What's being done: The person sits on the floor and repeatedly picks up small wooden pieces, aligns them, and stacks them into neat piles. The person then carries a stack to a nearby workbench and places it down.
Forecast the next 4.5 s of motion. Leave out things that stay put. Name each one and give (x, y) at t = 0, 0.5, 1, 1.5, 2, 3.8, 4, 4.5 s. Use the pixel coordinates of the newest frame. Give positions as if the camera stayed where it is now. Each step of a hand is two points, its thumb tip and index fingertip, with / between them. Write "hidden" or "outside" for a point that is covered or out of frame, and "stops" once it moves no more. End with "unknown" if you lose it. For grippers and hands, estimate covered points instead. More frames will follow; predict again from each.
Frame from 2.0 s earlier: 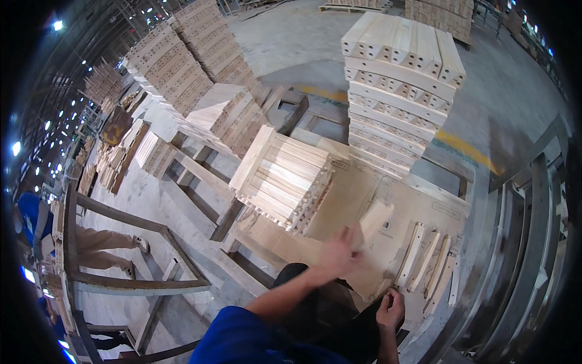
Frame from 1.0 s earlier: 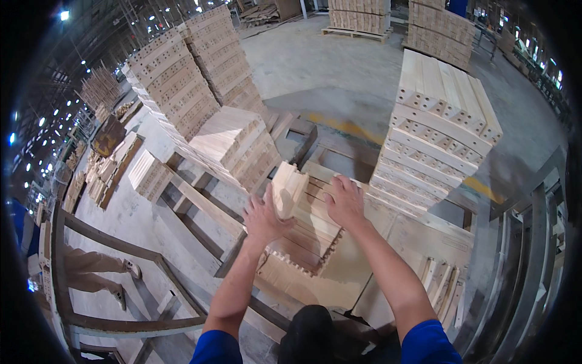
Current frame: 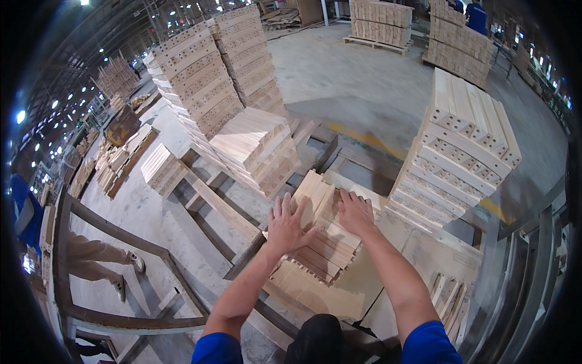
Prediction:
pair of short wooden rails: (443, 296) (443, 296) (443, 296) (443, 296) (441, 302) (399, 284) (399, 260) (333, 215)
left hand: (317, 227)/(300, 196) (266, 238)/(263, 227) (266, 231)/(261, 221) (378, 319)/(378, 311) (397, 318)/(394, 317) (392, 299)/(378, 287) (386, 273)/(367, 263) (337, 227)/(320, 208)
right hand: (341, 205)/(342, 192) (323, 167)/(320, 166) (337, 163)/(334, 158) (432, 322)/(450, 321) (412, 310)/(428, 312) (365, 319)/(388, 299) (351, 300)/(372, 280) (352, 311)/(358, 295)

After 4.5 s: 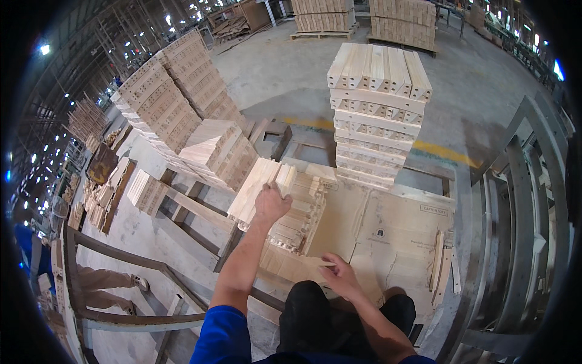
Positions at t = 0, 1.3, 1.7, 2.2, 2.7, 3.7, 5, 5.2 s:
pair of short wooden rails: (440, 267) (445, 262) (425, 275) (397, 273) (341, 265) (304, 200) (294, 198) (292, 198)
left hand: (291, 196)/(275, 184) (444, 263)/(438, 265) (421, 263)/(421, 262) (394, 278)/(395, 268) (343, 260)/(348, 256) (265, 176)/(258, 170) (241, 263)/(230, 258) (273, 280)/(260, 274)
right hand: (321, 268)/(325, 253) (431, 284)/(449, 275) (427, 283)/(432, 274) (396, 287)/(407, 270) (338, 288)/(344, 280) (303, 216)/(308, 214) (447, 282)/(461, 277) (440, 282)/(457, 270)

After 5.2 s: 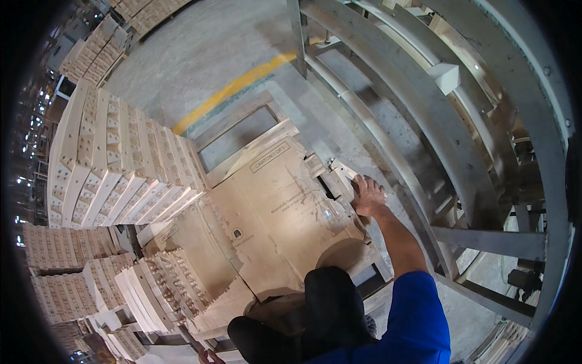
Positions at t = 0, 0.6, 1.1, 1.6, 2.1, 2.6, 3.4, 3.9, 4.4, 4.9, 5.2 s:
pair of short wooden rails: (349, 182) (369, 169) (261, 313) outside outside outside (152, 291) (156, 283) (152, 288) (156, 308) (156, 308)
left hand: (210, 350)/(203, 351) (247, 331)/(241, 326) (288, 330)/(280, 317) outside outside outside/(228, 355) (167, 295)/(151, 294) (167, 290)/(151, 289) (168, 296)/(152, 296) (244, 340)/(229, 337) (270, 344)/(245, 338)
right hand: (353, 204)/(361, 175) (361, 200)/(372, 188) (305, 329)/(298, 300) outside outside outside/(272, 356) (312, 315)/(313, 306) (326, 302)/(327, 294) (325, 302)/(324, 295) (324, 303)/(323, 296) (332, 308)/(333, 292)

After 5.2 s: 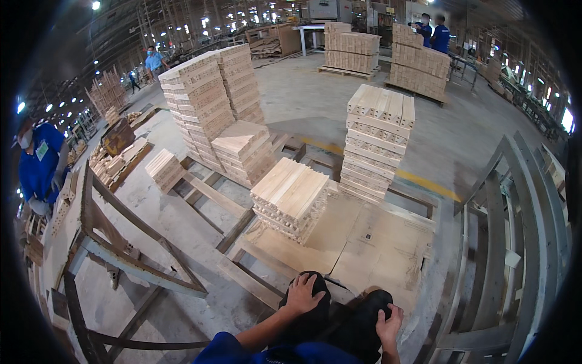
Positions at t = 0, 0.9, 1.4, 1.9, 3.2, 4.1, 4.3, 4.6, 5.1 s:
stack of drilled wooden pieces: (380, 116) (380, 116) (380, 116) (380, 116) (380, 116) (389, 114) (388, 115) (391, 123) (390, 122)
left hand: (327, 293)/(317, 274) (323, 328)/(306, 312) (284, 358)/(279, 351) outside (251, 271)/(256, 289) (361, 149)/(371, 155) (365, 156)/(373, 159) (364, 156)/(373, 161) (367, 150)/(371, 154)
right hand: (381, 312)/(392, 304) (363, 340)/(373, 325) (339, 336)/(349, 322) (373, 348)/(380, 338) (448, 337)/(447, 344) (392, 111)/(392, 129) (392, 110)/(391, 125) (403, 123)/(400, 134) (405, 124)/(403, 137)

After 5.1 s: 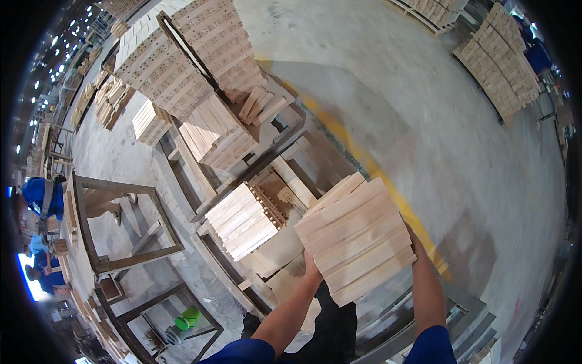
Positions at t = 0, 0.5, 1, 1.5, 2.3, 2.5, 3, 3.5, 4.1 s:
stack of drilled wooden pieces: (355, 240) (348, 249) (346, 251) (342, 257) (335, 278) (334, 288) (258, 350) (124, 356) (62, 294)
left hand: (316, 238)/(325, 233) (309, 236)/(322, 235) (307, 239)/(318, 237) (306, 240)/(315, 237) (302, 256)/(310, 249) (301, 264)/(308, 255) (246, 310)/(261, 304) (132, 327)/(139, 320) (70, 291)/(71, 281)
right hand: (400, 210)/(390, 212) (395, 230)/(383, 231) (394, 231)/(379, 233) unknown

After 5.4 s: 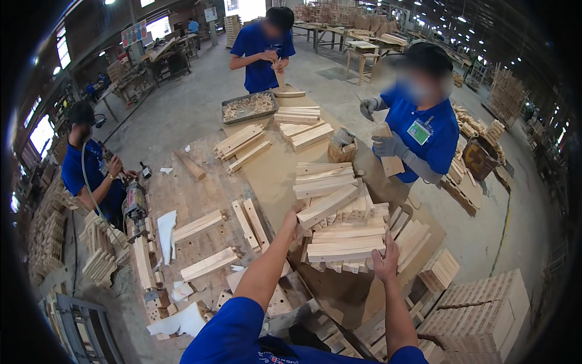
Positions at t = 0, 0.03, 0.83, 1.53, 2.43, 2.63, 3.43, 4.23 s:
stack of drilled wooden pieces: (341, 220) (341, 221) (337, 215) (327, 220) stops
left hand: (298, 202)/(308, 207) (297, 203)/(308, 208) (316, 245)/(317, 248) (228, 335)/(235, 326) unknown
right hand: (373, 252)/(387, 232) (374, 250)/(387, 230) (389, 243)/(399, 233) (326, 321)/(331, 312) (252, 352)/(256, 343) outside/(230, 363) outside/(153, 357) (129, 318)/(135, 312)

